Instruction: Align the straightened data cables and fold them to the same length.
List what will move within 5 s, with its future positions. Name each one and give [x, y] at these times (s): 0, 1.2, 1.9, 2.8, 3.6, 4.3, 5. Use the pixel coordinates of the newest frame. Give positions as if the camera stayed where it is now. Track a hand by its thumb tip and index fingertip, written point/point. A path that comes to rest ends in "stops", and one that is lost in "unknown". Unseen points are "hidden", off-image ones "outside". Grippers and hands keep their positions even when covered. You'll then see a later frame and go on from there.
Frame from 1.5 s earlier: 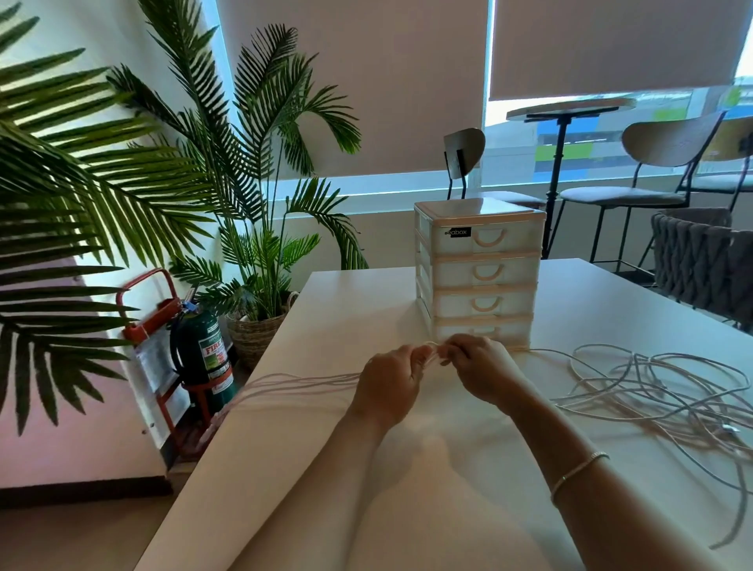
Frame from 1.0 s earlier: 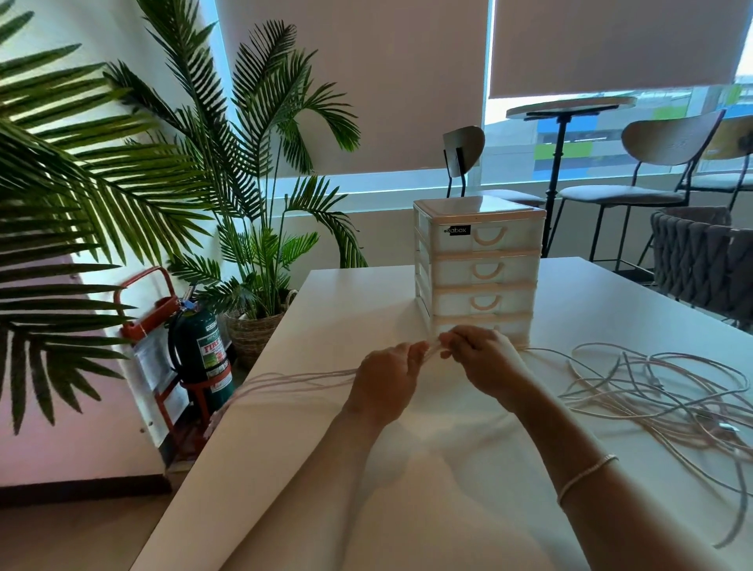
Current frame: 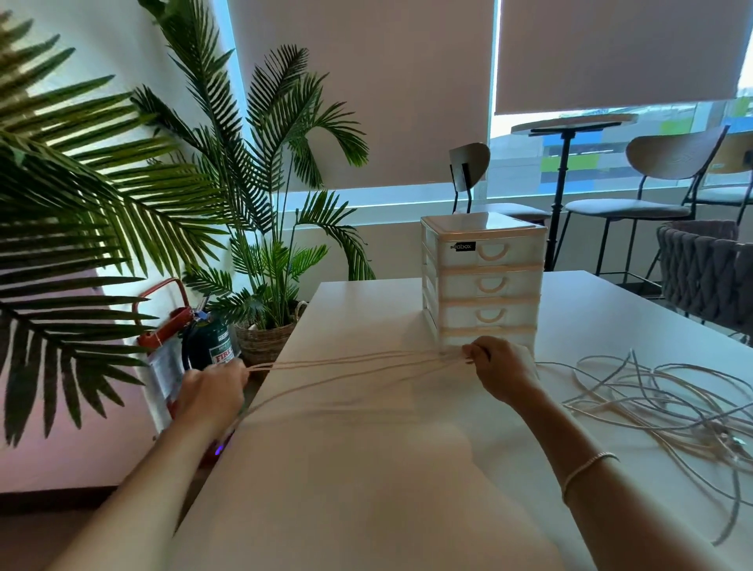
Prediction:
bunch of white data cables: [412, 357] [460, 349] [476, 334] [439, 353] [469, 374] [435, 367] [441, 369]
left hand: [236, 366]/[243, 369] [411, 310]/[397, 331] [405, 310]/[390, 333] [430, 317]/[415, 334] [430, 333]/[418, 353] [429, 331]/[421, 358] [426, 332]/[415, 359]
right hand: [467, 342]/[462, 351] [506, 341]/[507, 349] [675, 291]/[715, 265] [449, 357]/[438, 352] [584, 323]/[584, 320] [435, 364]/[433, 388] [448, 375]/[446, 370]

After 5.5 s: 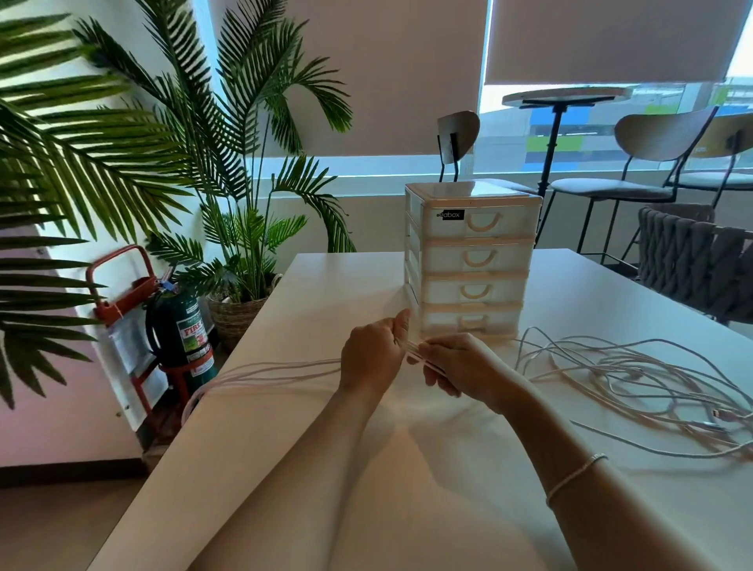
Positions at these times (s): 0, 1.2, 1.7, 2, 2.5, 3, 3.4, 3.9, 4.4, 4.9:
bunch of white data cables: [415, 353] [430, 359] [426, 358] [423, 355] [416, 350] [410, 343] [421, 340] [420, 353] [428, 352] [431, 363]
left hand: [407, 306]/[396, 335] [425, 353]/[425, 369] [415, 350]/[416, 362] [407, 349]/[412, 346] [374, 349]/[391, 344] [324, 349]/[346, 338] [386, 350]/[397, 355] [383, 356]/[400, 370] [415, 358]/[427, 354] [412, 368]/[419, 369]
right hand: [419, 347]/[408, 366] [437, 344]/[426, 359] [435, 345]/[430, 365] [435, 343]/[430, 363] [448, 335]/[439, 352] [458, 328]/[449, 341] [452, 331]/[444, 342] [434, 339]/[432, 356] [441, 341]/[439, 354] [441, 341]/[437, 353]

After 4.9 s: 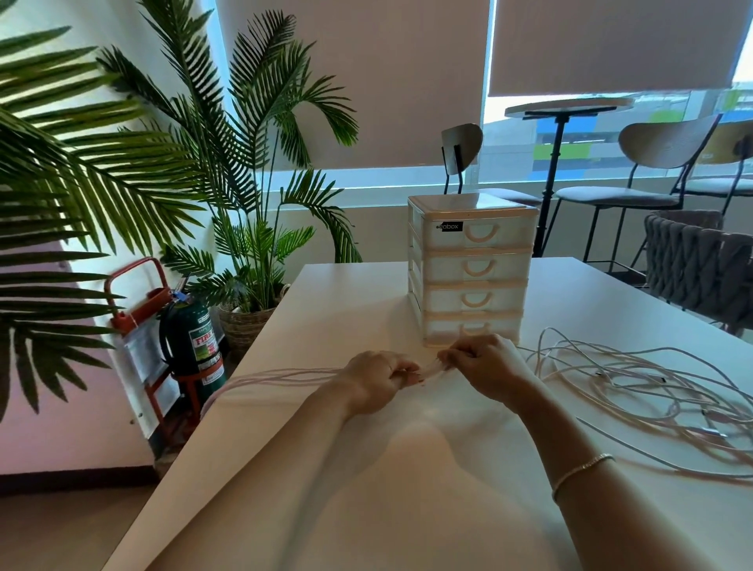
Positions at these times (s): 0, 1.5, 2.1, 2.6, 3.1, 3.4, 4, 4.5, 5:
bunch of white data cables: [432, 369] [443, 352] [437, 358] [417, 350] [408, 346] [413, 343] [416, 348] [407, 347] [410, 350]
left hand: [413, 374]/[421, 374] [430, 353]/[434, 364] [426, 362]/[428, 372] [338, 353]/[346, 357] [258, 353]/[279, 347] [256, 353]/[274, 345] [317, 350]/[336, 347] [236, 349]/[243, 349] [227, 350]/[226, 349]
right hand: [441, 348]/[437, 359] [454, 333]/[454, 348] [451, 329]/[448, 345] [452, 326]/[450, 342] [459, 322]/[456, 338] [472, 317]/[469, 334] [470, 319]/[466, 334] stops

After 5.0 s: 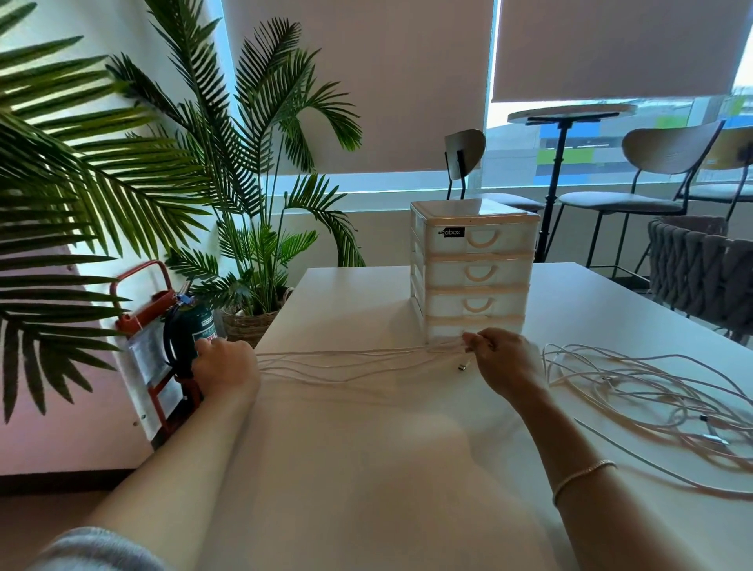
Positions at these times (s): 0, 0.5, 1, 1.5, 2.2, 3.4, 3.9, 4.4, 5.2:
bunch of white data cables: [412, 354] [413, 356] [439, 359] [427, 362] [430, 381] [426, 368] [414, 356] [425, 359] [458, 377]
left hand: [231, 353]/[229, 352] [352, 340]/[365, 324] [431, 352]/[436, 364] [414, 351]/[412, 368] [412, 359]/[420, 367] [416, 362]/[415, 367] [340, 350]/[341, 357] [405, 344]/[408, 349] [421, 371]/[427, 379]
right hand: [469, 327]/[466, 342] [463, 328]/[458, 344] [443, 344]/[439, 356] [437, 363]/[435, 378] [443, 379]/[441, 403] [441, 357]/[434, 379] [455, 343]/[449, 355] [443, 351]/[441, 363] [554, 378]/[550, 388]

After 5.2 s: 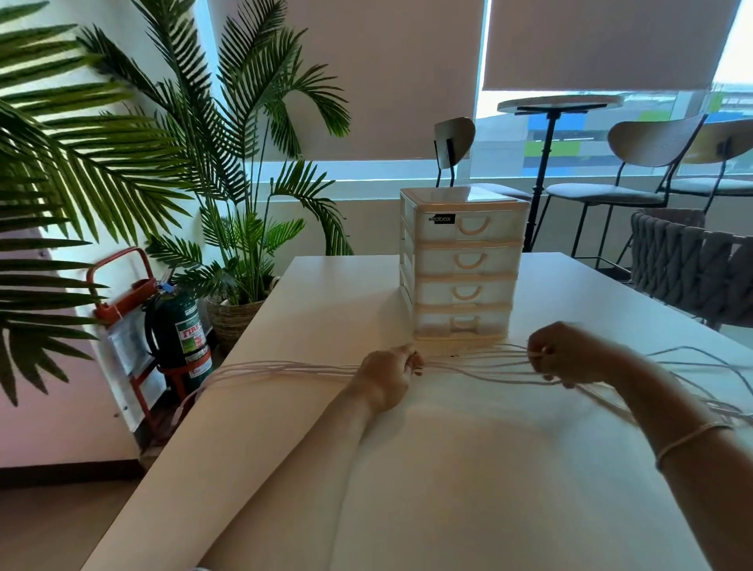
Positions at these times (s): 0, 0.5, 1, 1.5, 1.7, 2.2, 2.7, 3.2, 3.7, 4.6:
bunch of white data cables: [447, 364] [438, 362] [426, 362] [427, 363] [428, 365] [421, 352] [437, 357] [432, 363] [422, 356] [412, 350]
left hand: [410, 358]/[416, 366] [400, 353]/[405, 362] [406, 355]/[412, 365] [405, 352]/[411, 361] [405, 350]/[411, 358] [402, 338]/[403, 344] [422, 353]/[429, 360] [416, 355]/[422, 359] [396, 351]/[400, 346] [344, 329]/[357, 318]
right hand: [542, 364]/[538, 374] [460, 349]/[453, 332] [444, 359]/[438, 371] [444, 366]/[435, 372] [456, 378]/[441, 379] [430, 358]/[425, 372] [445, 344]/[444, 368] [449, 351]/[444, 370] [447, 344]/[438, 357] [459, 336]/[449, 350]

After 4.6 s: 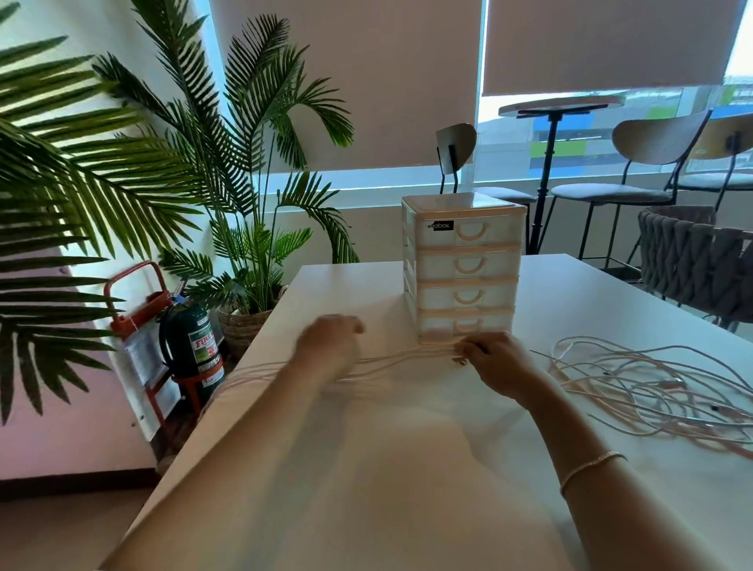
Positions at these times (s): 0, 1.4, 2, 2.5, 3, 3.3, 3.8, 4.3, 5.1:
bunch of white data cables: [414, 354] [436, 366] [437, 355] [441, 362] [454, 357] [472, 349] [470, 343] [467, 346] [480, 358]
left hand: [347, 335]/[360, 324] [416, 357]/[421, 365] [415, 352]/[423, 368] [434, 340]/[430, 352] [428, 343]/[429, 342] [426, 344]/[422, 343] [424, 346]/[413, 347] [421, 345]/[410, 348] [428, 345]/[419, 346]
right hand: [460, 339]/[451, 353] [458, 366]/[447, 350] [455, 348]/[449, 364] [453, 354]/[449, 373] [481, 362]/[478, 360] [574, 331]/[566, 340] [636, 269]/[667, 299] [584, 273]/[604, 271] [653, 370]/[650, 368]

